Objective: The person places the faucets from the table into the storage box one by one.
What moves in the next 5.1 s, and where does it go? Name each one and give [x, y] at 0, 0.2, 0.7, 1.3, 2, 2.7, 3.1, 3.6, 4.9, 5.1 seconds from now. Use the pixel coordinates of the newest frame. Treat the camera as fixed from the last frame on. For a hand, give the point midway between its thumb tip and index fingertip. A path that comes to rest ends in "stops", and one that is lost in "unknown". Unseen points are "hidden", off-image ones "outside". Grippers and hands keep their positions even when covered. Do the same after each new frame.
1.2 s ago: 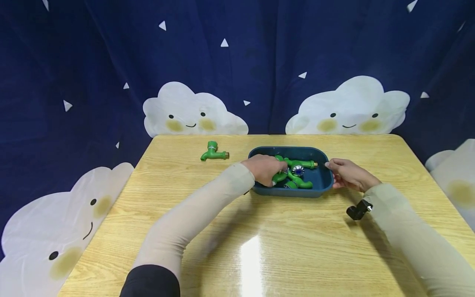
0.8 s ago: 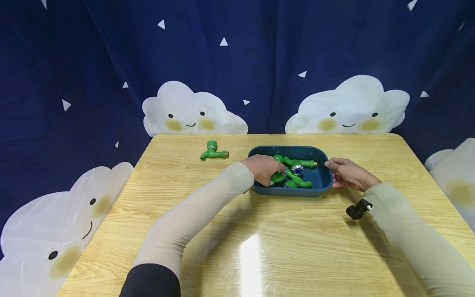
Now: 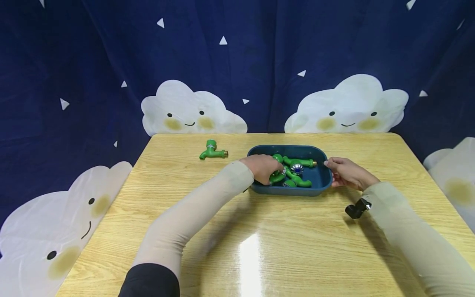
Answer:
green plastic faucet: [277, 176] [276, 178] [275, 179] [267, 178] stops
left hand: [278, 178] [272, 180] [267, 170] [262, 167] [246, 155] [226, 147] [216, 144] [214, 143] [221, 145] [222, 146]

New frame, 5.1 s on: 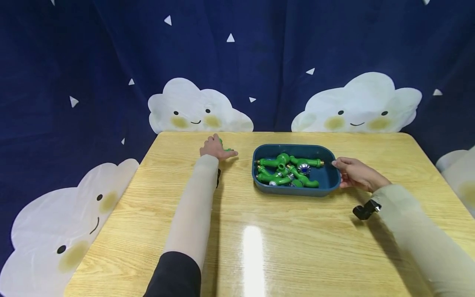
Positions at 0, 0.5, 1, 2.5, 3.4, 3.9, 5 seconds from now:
green plastic faucet: [222, 146] hidden hidden [218, 146] [223, 141] [238, 138] [277, 142]
left hand: [228, 144] [228, 143] [228, 144] [224, 146] [232, 138] [246, 136] [285, 143]

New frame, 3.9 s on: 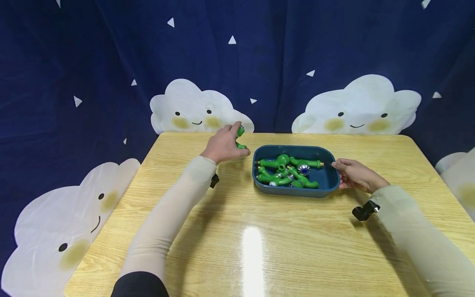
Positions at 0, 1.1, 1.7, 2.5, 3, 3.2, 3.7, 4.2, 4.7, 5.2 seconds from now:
green plastic faucet: [240, 138] [278, 142] [290, 144] [297, 151] [303, 152] [303, 153] [303, 153] [301, 153] [303, 151] [292, 150]
left hand: [247, 136] [285, 143] [296, 148] [303, 159] [307, 162] [307, 163] [307, 164] [306, 163] [307, 159] [308, 151]

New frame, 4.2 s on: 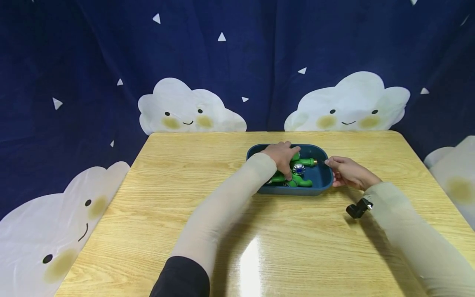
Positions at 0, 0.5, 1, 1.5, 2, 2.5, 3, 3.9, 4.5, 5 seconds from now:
dark blue storage box: [289, 171] [289, 171] [289, 171] [289, 171] [289, 171] [289, 171] [289, 170] [282, 159] [278, 151] [277, 148]
left hand: [299, 162] [300, 158] [300, 150] [288, 149] [255, 164] [245, 177] stops
right hand: [327, 166] [328, 166] [328, 166] [327, 165] [327, 167] [327, 169] [327, 167] [318, 155] [313, 147] [312, 142]

